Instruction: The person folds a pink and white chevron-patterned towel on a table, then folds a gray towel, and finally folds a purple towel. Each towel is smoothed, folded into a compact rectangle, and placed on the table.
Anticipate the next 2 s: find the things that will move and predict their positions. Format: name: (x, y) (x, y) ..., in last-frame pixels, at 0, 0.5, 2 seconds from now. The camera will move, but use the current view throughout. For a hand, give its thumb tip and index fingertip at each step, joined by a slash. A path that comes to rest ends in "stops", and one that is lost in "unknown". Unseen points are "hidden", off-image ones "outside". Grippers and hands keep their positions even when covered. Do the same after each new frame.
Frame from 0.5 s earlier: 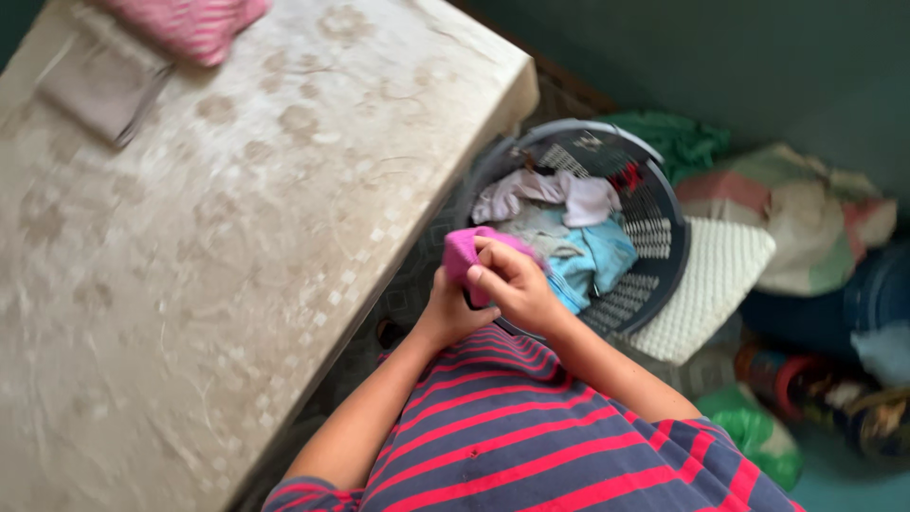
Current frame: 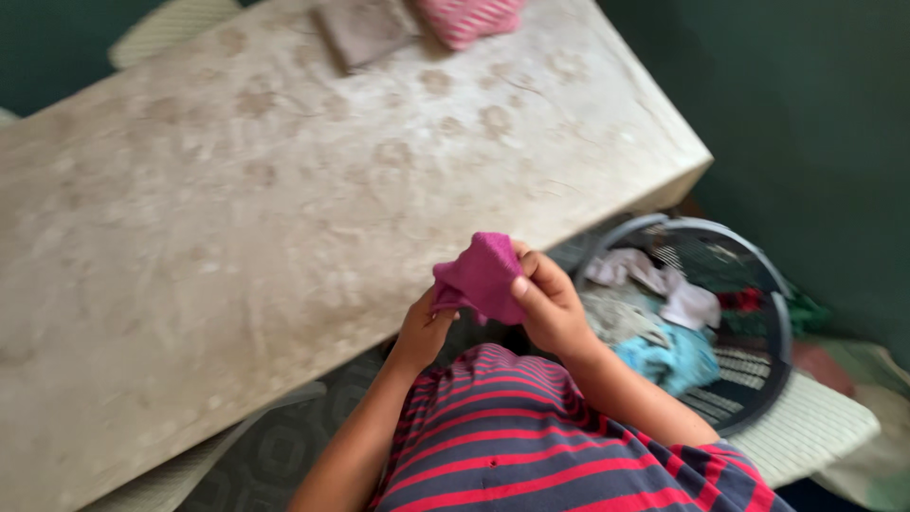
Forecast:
purple towel: (479, 279) (204, 194) (298, 279)
left hand: (452, 301)/(457, 281) (150, 258)/(144, 237) (321, 343)/(317, 341)
right hand: (517, 285)/(519, 291) (274, 162)/(277, 176) (350, 235)/(340, 234)

